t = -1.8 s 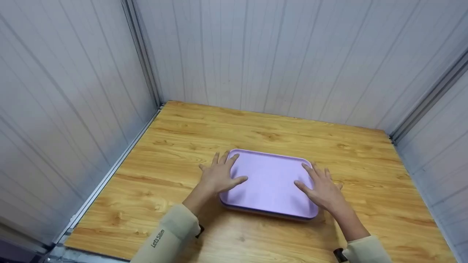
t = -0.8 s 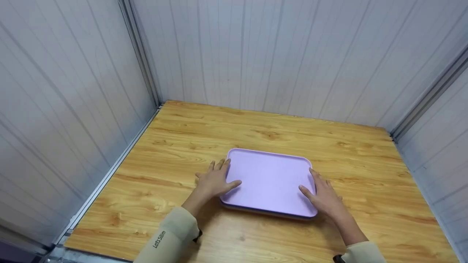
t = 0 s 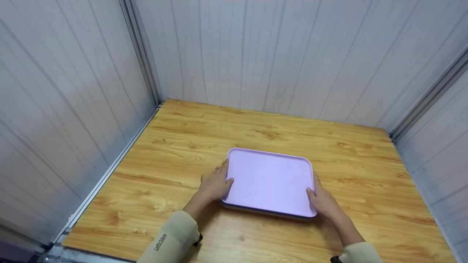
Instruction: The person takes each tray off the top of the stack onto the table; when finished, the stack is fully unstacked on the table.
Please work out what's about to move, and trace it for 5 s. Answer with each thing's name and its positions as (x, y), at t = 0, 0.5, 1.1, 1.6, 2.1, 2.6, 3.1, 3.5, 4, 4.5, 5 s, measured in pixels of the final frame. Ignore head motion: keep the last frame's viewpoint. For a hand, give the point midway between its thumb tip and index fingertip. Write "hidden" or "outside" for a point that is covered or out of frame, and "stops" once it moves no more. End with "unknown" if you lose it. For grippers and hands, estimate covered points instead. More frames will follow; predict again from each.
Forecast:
light purple tray: (268, 182) (268, 182) (268, 182) (268, 181) (267, 181) (263, 180) (259, 179) (256, 178) (254, 178) (253, 178) (244, 176)
left hand: (228, 167) (224, 167) (224, 172) (224, 172) (222, 170) (217, 168) (215, 167) (212, 166) (209, 170) (208, 172) (199, 168)

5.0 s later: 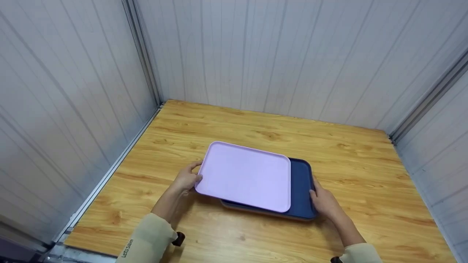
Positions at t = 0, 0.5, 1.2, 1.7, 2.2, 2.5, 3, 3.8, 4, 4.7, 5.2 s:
light purple tray: (245, 176) (236, 175) (217, 171) (205, 170) (195, 171) (190, 170) (184, 170) (178, 171) (177, 174) (177, 178) (177, 180)
left hand: (200, 169) (191, 166) (171, 167) (159, 166) (150, 168) (145, 168) (140, 169) (133, 168) stops

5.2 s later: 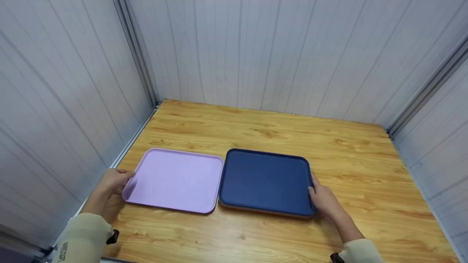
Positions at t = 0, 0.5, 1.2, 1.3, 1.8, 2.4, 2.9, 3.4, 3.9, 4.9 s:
left hand: (130, 172) (147, 162) (173, 158) (178, 158) (196, 161) (211, 165) (220, 169) (224, 174) (223, 172) (211, 168)

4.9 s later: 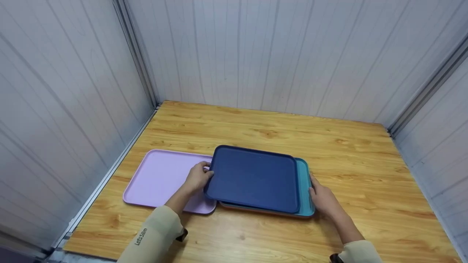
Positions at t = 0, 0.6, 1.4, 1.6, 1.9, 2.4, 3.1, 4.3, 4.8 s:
navy blue tray: (254, 178) (250, 178) (252, 179) (253, 178) (251, 176) (249, 163) (250, 150) (236, 138) (235, 136)
left hand: (211, 169) (206, 174) (204, 180) (205, 179) (204, 177) (204, 169) (207, 157) (195, 144) (197, 145)

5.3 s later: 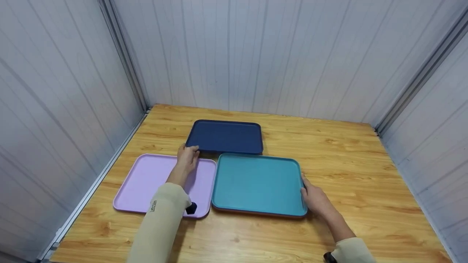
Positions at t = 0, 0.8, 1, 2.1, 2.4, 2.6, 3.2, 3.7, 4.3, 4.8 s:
left hand: (188, 144) (189, 145) (190, 145) (195, 150) (204, 162) (211, 169) (213, 174) stops
right hand: (300, 179) (299, 179) (299, 180) (300, 180) (300, 180) (300, 181) (300, 187) (301, 187) (305, 186) (308, 185)

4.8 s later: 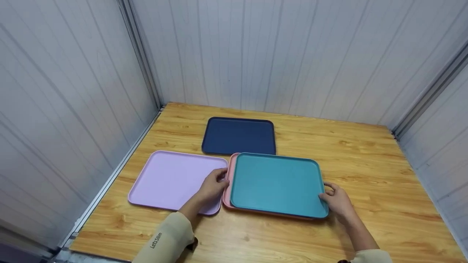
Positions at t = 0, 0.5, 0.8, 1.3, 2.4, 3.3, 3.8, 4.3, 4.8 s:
teal tray: (279, 185) (278, 185) (283, 184) (286, 183) (322, 177) (331, 172) (333, 169) (338, 168) (346, 165)
right hand: (319, 187) (321, 193) (326, 191) (330, 195) (366, 194) (376, 189) (376, 188) (386, 190) (394, 188)

